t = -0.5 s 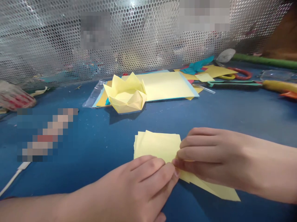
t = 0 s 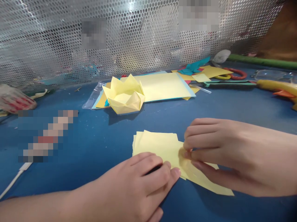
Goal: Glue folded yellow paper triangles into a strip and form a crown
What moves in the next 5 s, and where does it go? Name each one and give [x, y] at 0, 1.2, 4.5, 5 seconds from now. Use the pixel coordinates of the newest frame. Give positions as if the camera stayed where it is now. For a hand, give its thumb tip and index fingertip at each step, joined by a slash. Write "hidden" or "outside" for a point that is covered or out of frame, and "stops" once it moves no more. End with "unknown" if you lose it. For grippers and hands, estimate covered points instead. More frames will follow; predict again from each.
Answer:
partly folded yellow paper triangle: [194, 170] [168, 156] [178, 182] [178, 182]
left hand: [167, 209]/[180, 177] [174, 217]/[186, 199] outside/[195, 218] outside/[197, 220]
right hand: [191, 162]/[201, 175] [170, 164]/[171, 137] [184, 182]/[188, 190] [186, 181]/[179, 183]

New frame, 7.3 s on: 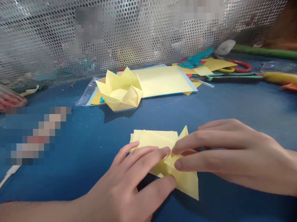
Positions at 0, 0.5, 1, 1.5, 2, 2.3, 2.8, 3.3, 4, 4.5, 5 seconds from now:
partly folded yellow paper triangle: [173, 163] [171, 160] [168, 161] [169, 162] [168, 160] stops
left hand: [149, 180]/[175, 180] [151, 185]/[175, 174] [160, 191]/[172, 176] [158, 195]/[168, 180] [157, 195]/[175, 183] [178, 213]/[190, 175] [168, 205]/[174, 179] [176, 212]/[187, 179] [170, 206]/[178, 183] [169, 210]/[177, 181] [175, 220]/[177, 179]
right hand: [189, 153]/[178, 165] [193, 145]/[180, 166] [188, 175]/[190, 176] [189, 180]/[188, 182] [187, 174]/[191, 176] [189, 167]/[203, 174] [190, 166]/[200, 176] [179, 169]/[184, 168] [177, 164]/[183, 169] [177, 164]/[186, 170] [171, 160]/[181, 162]

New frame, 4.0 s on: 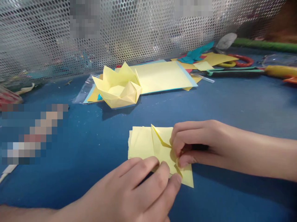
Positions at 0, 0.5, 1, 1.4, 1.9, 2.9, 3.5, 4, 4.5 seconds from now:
partly folded yellow paper triangle: [167, 155] [166, 154] [167, 155] [168, 155] [168, 154] [164, 161] stops
left hand: [169, 201]/[177, 178] [167, 205]/[176, 176] [174, 215]/[176, 174] [158, 187]/[172, 172] [156, 161]/[160, 171] [157, 164]/[156, 179] [154, 198]/[162, 178] unknown
right hand: [175, 160]/[182, 165] [176, 159]/[185, 165] [170, 156]/[180, 158] [168, 155]/[182, 158] [180, 162]/[186, 160] [162, 173]/[184, 176] [159, 170]/[183, 175] [163, 165]/[182, 172] [164, 164]/[183, 170]

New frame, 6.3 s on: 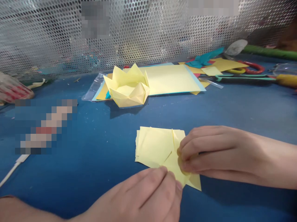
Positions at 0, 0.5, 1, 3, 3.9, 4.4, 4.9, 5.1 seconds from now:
partly folded yellow paper triangle: [176, 163] [176, 162] [176, 163] [183, 165] [195, 174] [197, 176] [197, 177] [198, 178]
left hand: [170, 204]/[178, 184] [168, 202]/[175, 188] [183, 212]/[180, 194] [170, 203]/[173, 195] [165, 197]/[174, 173] [165, 190]/[184, 177] [172, 196]/[185, 177] [175, 209]/[187, 181]
right hand: [195, 176]/[184, 177] [179, 166]/[186, 174] [173, 161]/[185, 162] [201, 160]/[196, 165] [188, 171]/[177, 165] [182, 161]/[176, 165] [174, 156]/[177, 162] [174, 156]/[177, 163]

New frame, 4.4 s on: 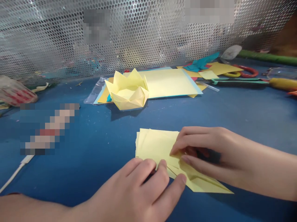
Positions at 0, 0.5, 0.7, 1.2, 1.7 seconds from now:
left hand: [163, 188]/[181, 176] [169, 194]/[182, 176] [172, 205]/[183, 179] [170, 198]/[180, 178] [174, 202]/[180, 180]
right hand: [178, 160]/[173, 164] [171, 156]/[174, 162] [171, 156]/[174, 163] [175, 162]/[175, 171] [178, 171]/[180, 178]

